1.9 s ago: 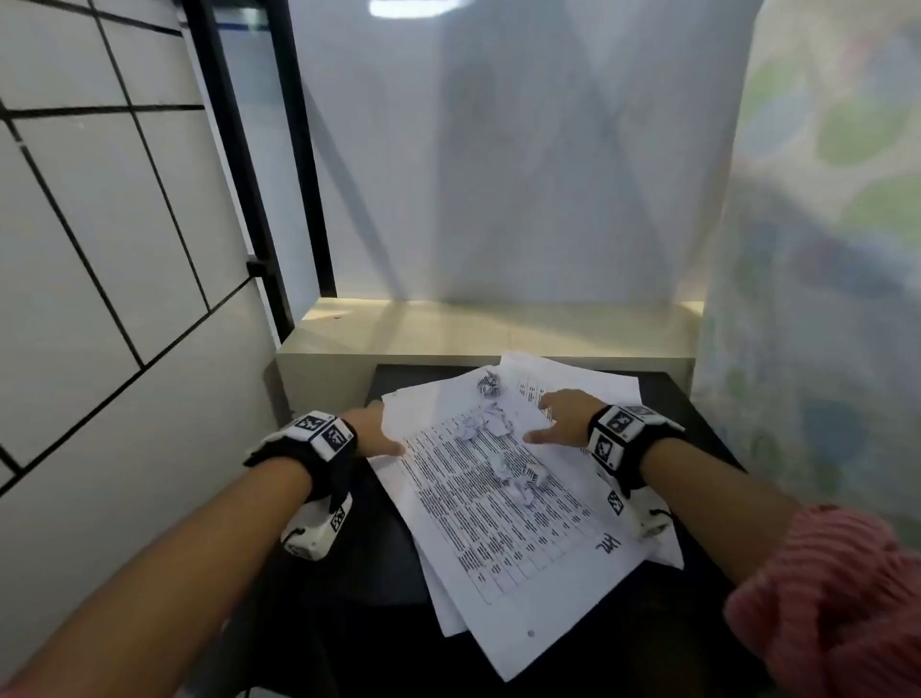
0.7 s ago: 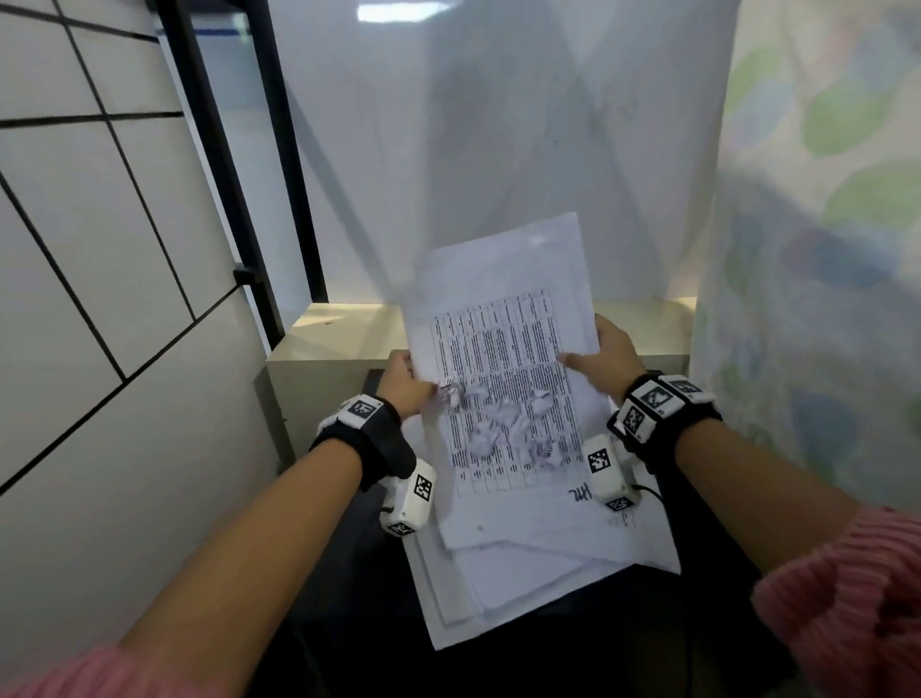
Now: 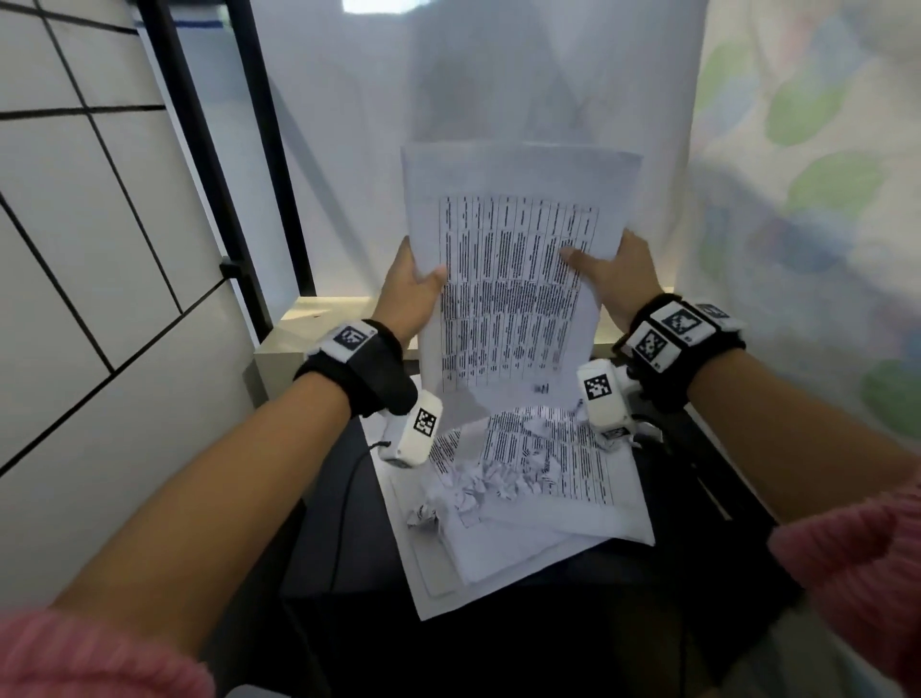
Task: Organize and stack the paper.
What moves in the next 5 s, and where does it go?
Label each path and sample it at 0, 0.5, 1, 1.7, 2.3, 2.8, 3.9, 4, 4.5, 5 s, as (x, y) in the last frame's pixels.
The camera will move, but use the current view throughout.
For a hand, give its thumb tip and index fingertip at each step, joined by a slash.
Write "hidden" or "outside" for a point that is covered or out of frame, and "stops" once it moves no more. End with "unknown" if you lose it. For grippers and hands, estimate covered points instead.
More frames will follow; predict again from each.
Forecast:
stack of printed paper sheets: (511, 285) (507, 280) (573, 272) (629, 273) (630, 278) (617, 279) (547, 266) (551, 252) (510, 264) (488, 312)
left hand: (442, 265)/(432, 236) (435, 259)/(422, 240) (469, 401)/(457, 400) (506, 439)/(475, 407) (494, 436)/(480, 414) (505, 411)/(484, 394) (445, 278)/(425, 252) (444, 256)/(421, 233) (438, 291)/(412, 253) (432, 289)/(384, 235)
right hand: (559, 244)/(571, 231) (556, 270)/(570, 248) (627, 259)/(628, 253) (676, 275)/(694, 250) (682, 279)/(693, 258) (674, 272)/(682, 252) (593, 255)/(589, 258) (592, 243)/(596, 248) (552, 259)/(553, 254) (528, 281)/(543, 262)

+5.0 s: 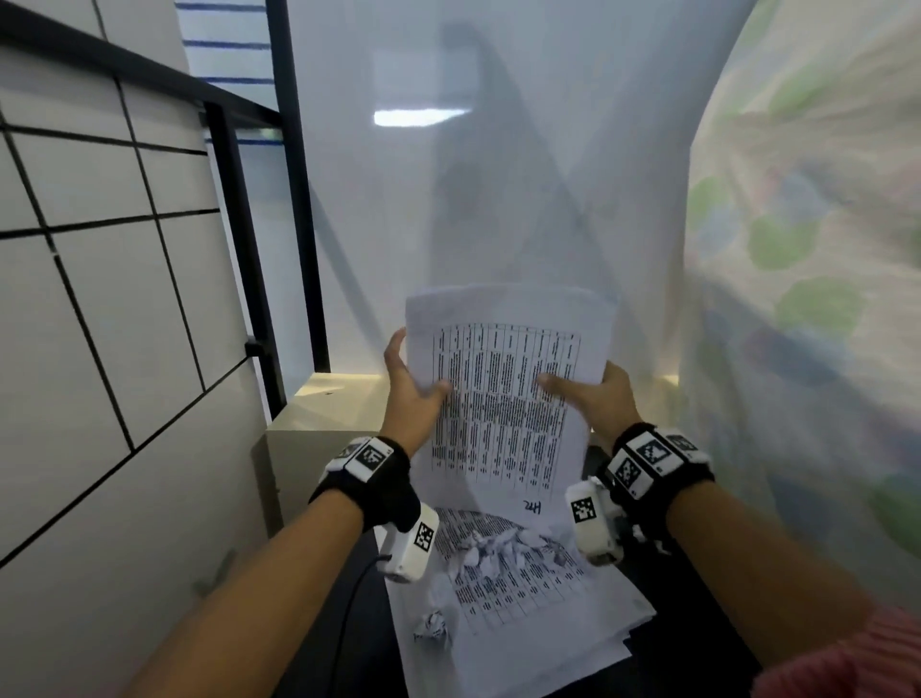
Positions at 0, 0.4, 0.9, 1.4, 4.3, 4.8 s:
stack of printed paper sheets: (501, 406) (503, 388) (501, 404) (559, 345) (512, 326) (476, 347)
left hand: (448, 382)/(406, 330) (433, 364)/(410, 334) (431, 401)/(425, 386) (426, 511)/(375, 493) (452, 345)/(449, 311) unknown
right hand: (539, 378)/(553, 360) (568, 365)/(578, 336) (556, 403)/(560, 379) (623, 363)/(620, 352) (568, 327)/(579, 305) unknown

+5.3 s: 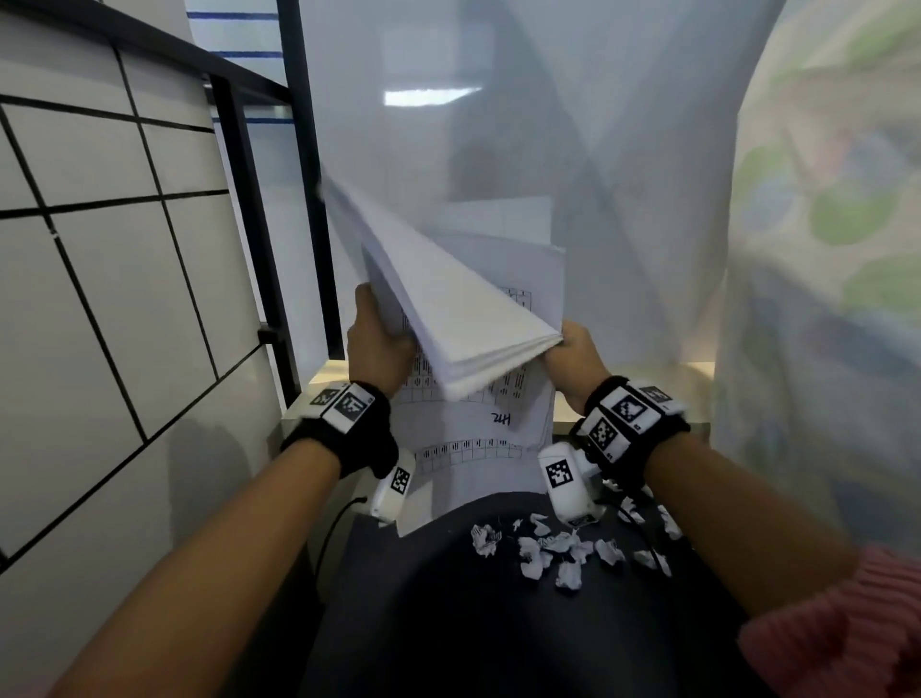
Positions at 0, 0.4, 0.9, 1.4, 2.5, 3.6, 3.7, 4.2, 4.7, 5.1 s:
stack of printed paper sheets: (468, 353) (494, 351) (478, 378) (479, 379) (481, 386) stops
left hand: (407, 316)/(387, 296) (432, 345)/(404, 310) (418, 359)/(397, 326) (421, 358)/(401, 342) (424, 322)/(425, 319) (420, 273)/(395, 198) (437, 291)/(439, 216) (424, 298)/(385, 252) (413, 332)/(403, 312) (415, 324)/(406, 310)
right hand: (525, 339)/(519, 335) (525, 345)/(546, 324) (533, 350)/(552, 322) (534, 356)/(552, 330) (532, 359)/(544, 338) (523, 374)/(540, 351) (527, 374)/(539, 355) (533, 375)/(538, 372) (532, 384)/(540, 363) (645, 438)/(654, 407)

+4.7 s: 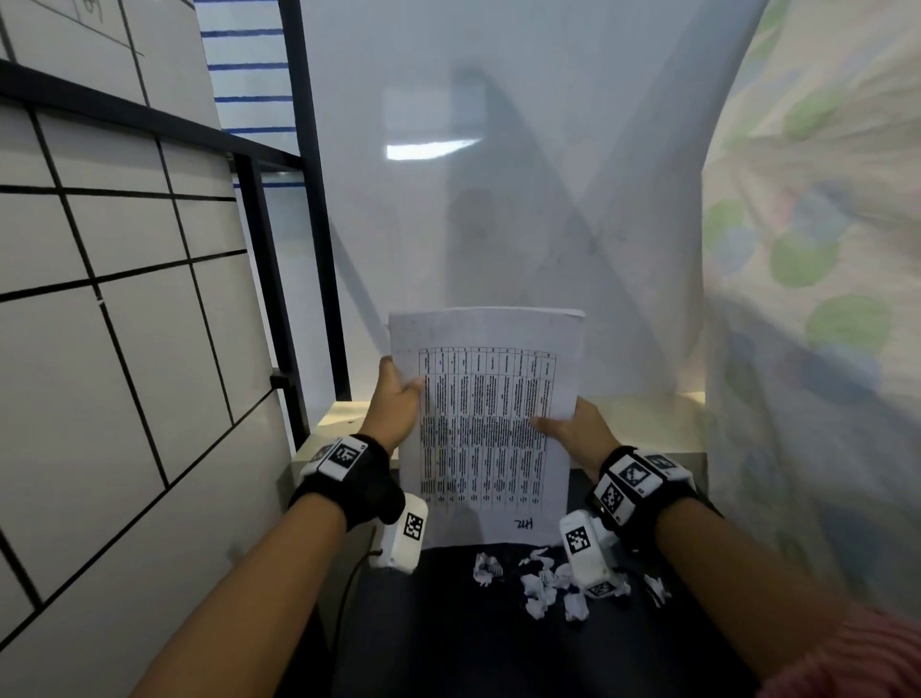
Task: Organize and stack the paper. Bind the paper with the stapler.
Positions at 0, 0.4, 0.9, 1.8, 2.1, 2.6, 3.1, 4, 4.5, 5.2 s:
black stapler: hidden hidden (730, 595) (477, 268) (454, 265) (449, 264) (400, 268) (408, 274) (405, 273) (665, 399)
left hand: (418, 375)/(408, 356) (419, 367)/(410, 354) (419, 364)/(411, 351) (414, 355)/(407, 350) (409, 364)/(412, 357) (412, 366)/(415, 358) (413, 366)/(425, 362) (419, 371)/(430, 381) (421, 372)/(430, 388) (425, 369)/(441, 373)
right hand: (530, 420)/(537, 400) (638, 468)/(646, 438) (733, 633)/(743, 568) (430, 270)/(464, 251) (420, 257)/(446, 245) (417, 257)/(440, 251) (370, 253)/(387, 279) (381, 265)/(396, 290) (385, 273)/(394, 291) (628, 375)/(645, 383)

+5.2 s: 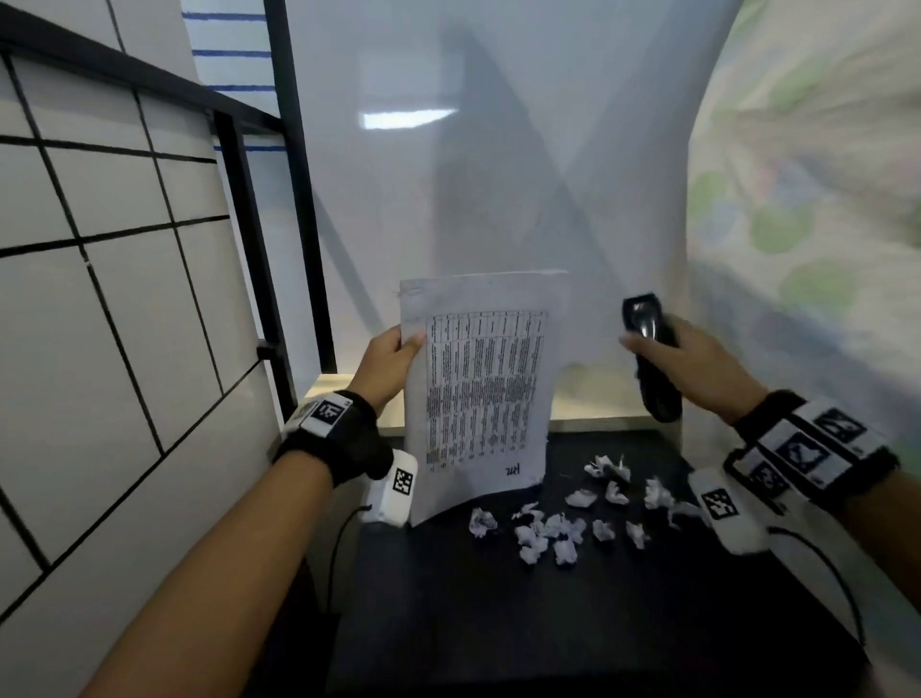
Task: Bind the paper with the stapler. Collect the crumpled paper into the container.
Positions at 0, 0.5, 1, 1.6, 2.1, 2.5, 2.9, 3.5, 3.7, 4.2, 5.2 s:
stack of printed paper sheets: (482, 389) (480, 392) (479, 378) (402, 429) (400, 551) (494, 539) (461, 511) (435, 542) (441, 542) stops
black stapler: (652, 357) (707, 548) hidden hidden hidden hidden hidden hidden hidden hidden hidden
left hand: (423, 333)/(439, 337) (418, 334)/(425, 330) (432, 356)/(428, 370) (350, 408)/(339, 384) (354, 521)/(355, 491) (443, 518)/(438, 503) (413, 480)/(413, 457) (391, 529)/(378, 524) (397, 532)/(385, 517) (542, 500)/(545, 483) (567, 503)/(594, 492)
right hand: (619, 335)/(633, 343) (685, 567)/(727, 549) (595, 467)/(619, 442) (485, 470)/(469, 480) (476, 572)/(478, 536) (572, 564)/(571, 537) (539, 542)/(535, 521) (535, 572)/(532, 560) (596, 543)/(587, 527) (634, 505)/(613, 499) (602, 532)/(595, 522)

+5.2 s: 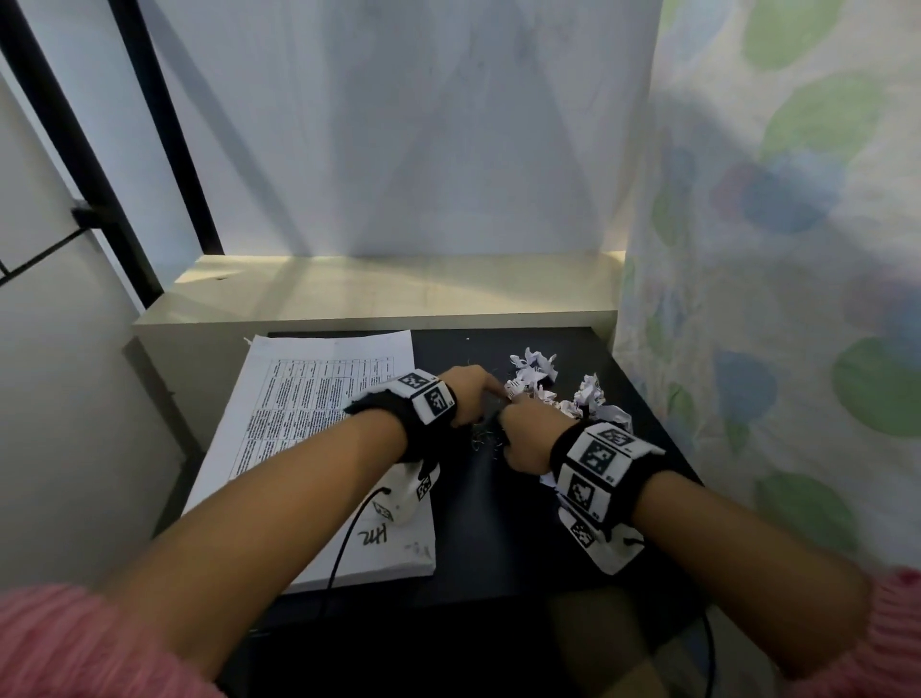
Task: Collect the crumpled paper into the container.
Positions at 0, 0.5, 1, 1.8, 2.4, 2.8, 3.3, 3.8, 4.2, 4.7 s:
left hand: (474, 410)/(508, 398) (477, 448)/(480, 436) (477, 460)/(477, 449) (438, 421)/(461, 417) (479, 382)/(465, 363) (510, 395)/(514, 370) (491, 422)/(494, 404) (502, 430)/(500, 415) (528, 433)/(517, 414) (518, 393)/(497, 371)
right hand: (509, 442)/(505, 429) (522, 447)/(513, 440) (503, 453)/(494, 445) (497, 467)/(485, 472) (515, 437)/(505, 431) (541, 421)/(531, 410) (538, 431)/(528, 421) (542, 435)/(532, 424) (548, 439)/(539, 430) (560, 441)/(549, 435)

